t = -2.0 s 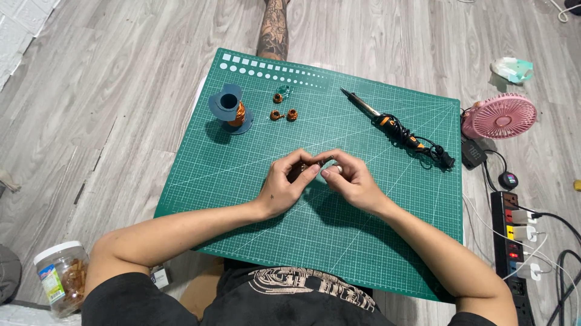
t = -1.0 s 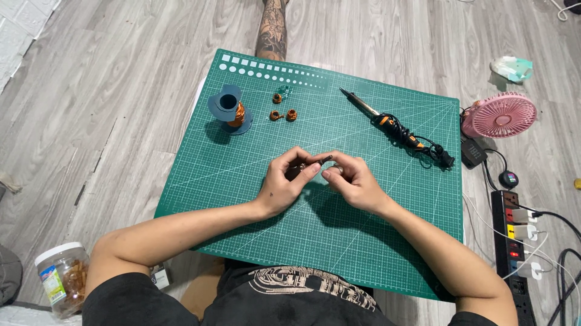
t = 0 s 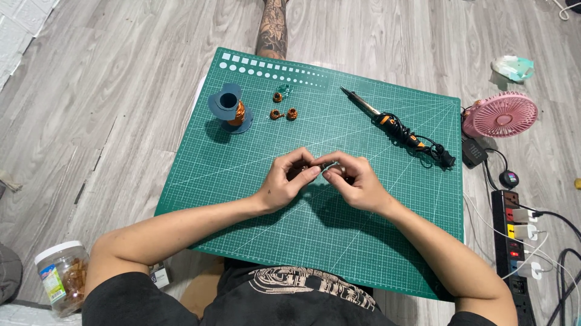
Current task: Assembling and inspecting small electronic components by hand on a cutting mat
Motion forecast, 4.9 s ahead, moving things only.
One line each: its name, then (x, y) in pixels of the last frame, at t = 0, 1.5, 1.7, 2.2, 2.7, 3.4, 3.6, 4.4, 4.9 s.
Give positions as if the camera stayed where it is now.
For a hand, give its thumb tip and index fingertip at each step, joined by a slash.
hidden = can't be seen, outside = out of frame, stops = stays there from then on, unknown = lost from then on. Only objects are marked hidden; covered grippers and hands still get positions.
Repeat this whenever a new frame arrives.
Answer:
left hand: (318, 169)/(317, 173) (323, 175)/(320, 180) (324, 176)/(320, 180) (321, 172)/(315, 189) (323, 170)/(314, 189) (318, 170)/(317, 183) stops

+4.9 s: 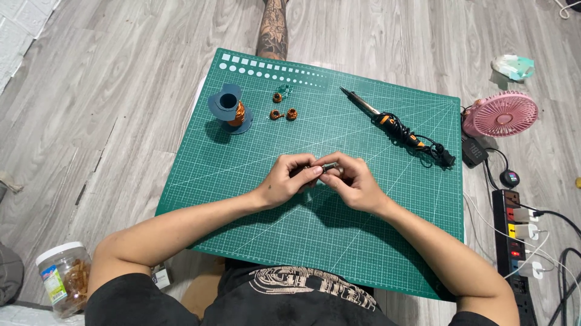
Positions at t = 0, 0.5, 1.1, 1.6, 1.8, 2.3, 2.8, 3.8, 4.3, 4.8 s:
left hand: (319, 168)/(317, 181) (319, 167)/(315, 179) (321, 173)/(316, 182) (318, 164)/(321, 173) (316, 163)/(321, 170) (317, 164)/(320, 172) (317, 167)/(317, 164) (318, 166)/(319, 160) stops

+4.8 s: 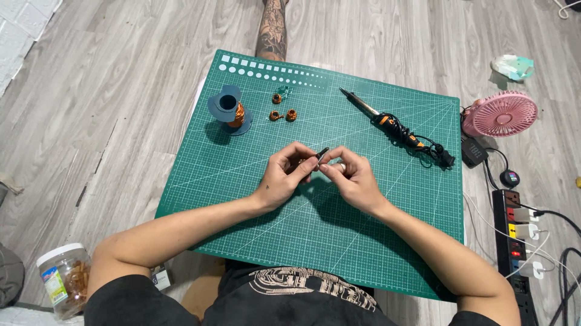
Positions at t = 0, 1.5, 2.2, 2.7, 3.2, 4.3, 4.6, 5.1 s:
small dark-handled screwdriver: (314, 159) (313, 163) (314, 161) (314, 164) (312, 169) (311, 171) (308, 156) (312, 170)
left hand: (314, 160)/(318, 158) (320, 172)/(315, 159) (311, 156)/(318, 156) (310, 158)/(318, 158) (321, 183)/(317, 163) (316, 176)/(321, 160) (314, 161)/(318, 149) (320, 178)/(325, 168)
right hand: (323, 167)/(321, 163) (327, 164)/(320, 152) (326, 164)/(324, 158) (326, 167)/(325, 163) (326, 166)/(319, 158) (335, 159)/(333, 158) (328, 162)/(326, 161) (332, 164)/(330, 165)

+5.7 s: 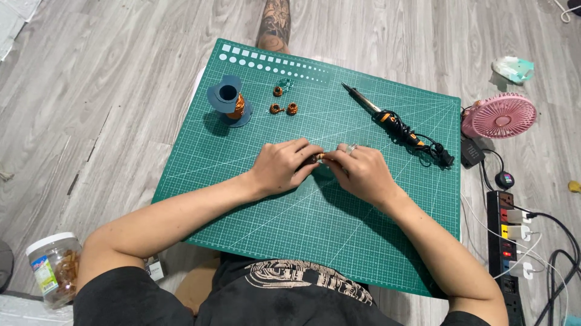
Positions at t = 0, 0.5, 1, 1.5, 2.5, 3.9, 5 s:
small dark-handled screwdriver: (315, 158) (314, 162) (313, 154) (315, 167) (312, 153) (323, 184) (328, 182)
thin copper wire piece: (321, 157) (324, 161) (323, 153) (325, 165) (323, 152) (331, 183) (336, 180)
left hand: (318, 164)/(320, 151) (321, 168)/(325, 157) (319, 161)/(323, 147) (322, 171)/(324, 160) (318, 158)/(321, 146) (323, 188)/(327, 180) (327, 185)/(331, 177)
right hand: (331, 160)/(329, 157) (334, 155)/(330, 156) (329, 161)/(327, 163) (339, 154)/(338, 154) (330, 161)/(330, 165) (344, 151)/(339, 147) (337, 151)/(329, 147)

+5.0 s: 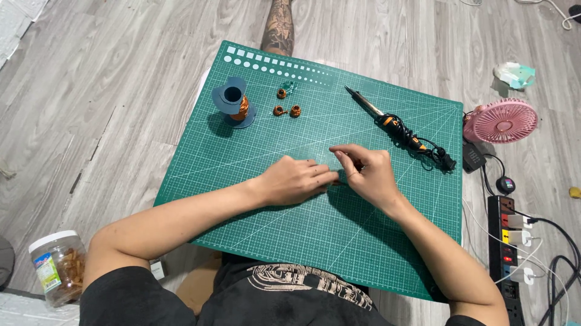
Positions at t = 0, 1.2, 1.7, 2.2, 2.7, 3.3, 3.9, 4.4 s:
small dark-handled screwdriver: (329, 183) (318, 162) (317, 158) (319, 166) (325, 178) (319, 169) (312, 149) (307, 143)
thin copper wire piece: (337, 181) (340, 162) (340, 156) (340, 163) (336, 175) (329, 161) (322, 145) (317, 138)
left hand: (327, 186)/(332, 178) (323, 175)/(333, 163) (323, 165)/(331, 155) (326, 174)/(336, 165) (324, 181)/(333, 163) (319, 175)/(323, 162) (319, 155)/(320, 143) (315, 149)/(317, 136)
right hand: (337, 152)/(330, 148) (358, 133)/(349, 129) (352, 134)/(342, 132) (347, 139)/(337, 137) (343, 143)/(334, 140) (332, 158)/(324, 154) (329, 164)/(320, 157) (324, 171)/(321, 163)

